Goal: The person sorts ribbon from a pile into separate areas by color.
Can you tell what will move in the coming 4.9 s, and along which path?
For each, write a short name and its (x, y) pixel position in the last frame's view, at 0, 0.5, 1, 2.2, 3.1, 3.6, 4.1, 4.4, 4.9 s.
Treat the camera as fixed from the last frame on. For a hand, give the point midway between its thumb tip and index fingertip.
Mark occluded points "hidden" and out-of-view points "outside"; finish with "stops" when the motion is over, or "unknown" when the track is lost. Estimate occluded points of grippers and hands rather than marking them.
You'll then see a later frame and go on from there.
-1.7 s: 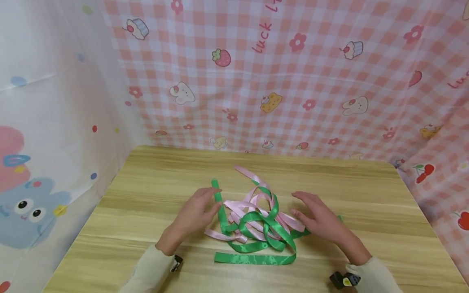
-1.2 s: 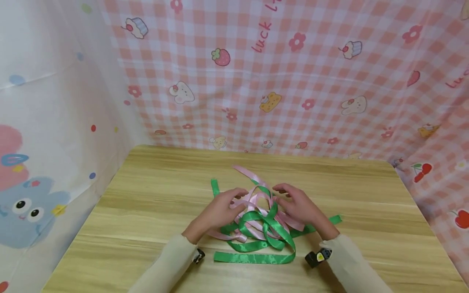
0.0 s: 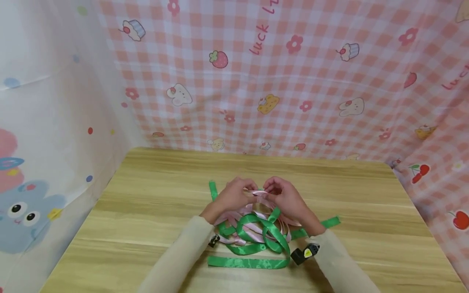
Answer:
pink satin ribbon: (259, 192) (258, 187) (253, 185) (254, 187) (253, 175) (255, 170) stops
left hand: (257, 195) (254, 183) (224, 177) (154, 175) (171, 167) (175, 162) stops
right hand: (261, 190) (259, 184) (274, 180) (351, 186) (333, 174) (332, 170) stops

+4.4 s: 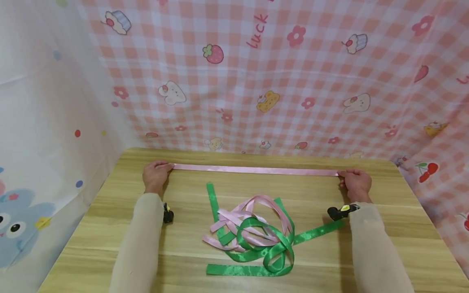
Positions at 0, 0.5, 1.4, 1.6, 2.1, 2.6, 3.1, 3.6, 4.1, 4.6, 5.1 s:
pink satin ribbon: (260, 198) (260, 198) (260, 198) (260, 198) (260, 198) (259, 208) (254, 202) (256, 197) (252, 187) stops
left hand: (174, 163) (171, 161) (200, 172) (221, 180) (249, 193) (246, 207) (242, 194) (250, 193) (224, 176) (198, 179) (175, 177)
right hand: (335, 170) (336, 169) (293, 179) (276, 189) (267, 199) (266, 207) (265, 204) (264, 198) (282, 188) (307, 179) (327, 181)

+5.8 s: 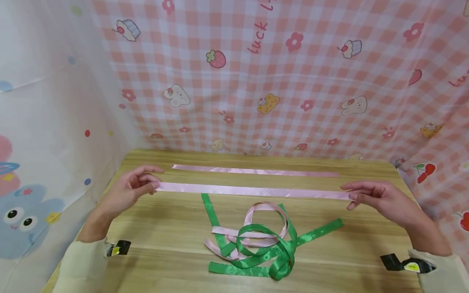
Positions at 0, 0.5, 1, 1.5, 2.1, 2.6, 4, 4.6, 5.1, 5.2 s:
pink satin ribbon: (254, 191) (256, 195) (256, 192) (255, 181) (254, 176) stops
left hand: (163, 177) (162, 182) (163, 181) (166, 172) (171, 169) (169, 168) (164, 165) (209, 184) (247, 198) (250, 200)
right hand: (340, 189) (345, 192) (345, 189) (340, 178) (337, 174) (336, 175) (338, 174) (291, 195) (273, 203) (272, 204)

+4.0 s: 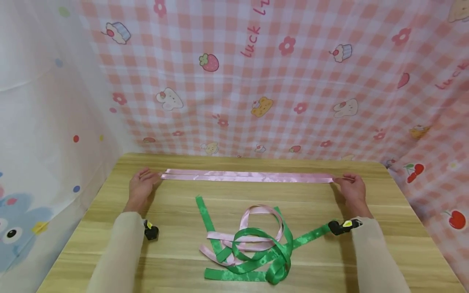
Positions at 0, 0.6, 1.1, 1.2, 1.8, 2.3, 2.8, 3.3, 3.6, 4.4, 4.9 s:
pink satin ribbon: (261, 206) (261, 206) (261, 206) (260, 206) (257, 203) (256, 203) (254, 198) (254, 190) (253, 189) (253, 194) (253, 196)
left hand: (158, 170) (204, 187) (242, 202) (245, 203) (244, 205) (240, 194) (232, 185) (213, 183) (195, 185) (163, 186) (154, 187)
right hand: (331, 175) (285, 198) (269, 206) (268, 206) (266, 204) (268, 200) (275, 196) (298, 184) (314, 181) (341, 187) (347, 191)

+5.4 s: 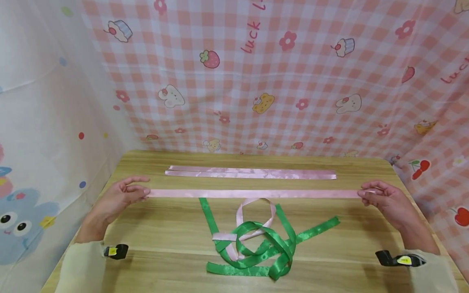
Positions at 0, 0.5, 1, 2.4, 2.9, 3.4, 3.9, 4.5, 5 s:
pink satin ribbon: (254, 194) (254, 190) (250, 183) stops
left hand: (152, 184) (156, 181) (159, 176) (164, 173) (163, 172) (163, 172) (160, 172) (213, 191) (236, 198)
right hand: (353, 188) (348, 185) (338, 180) (332, 178) (332, 177) (332, 176) (337, 177) (290, 184) (269, 190)

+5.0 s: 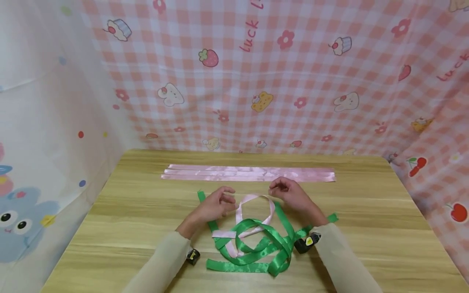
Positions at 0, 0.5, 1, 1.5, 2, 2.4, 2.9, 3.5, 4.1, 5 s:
pink satin ribbon: (254, 195) (254, 196) (253, 196) (253, 199) (252, 195) (252, 189) (253, 188) (252, 194) (252, 195) (250, 187)
left hand: (235, 196) (239, 199) (245, 195) (244, 188) (235, 186) (214, 184) (186, 183) (165, 186) (153, 189) (157, 178)
right hand: (268, 188) (264, 194) (259, 194) (259, 193) (266, 189) (289, 182) (312, 181) (334, 187) (350, 188) (338, 181)

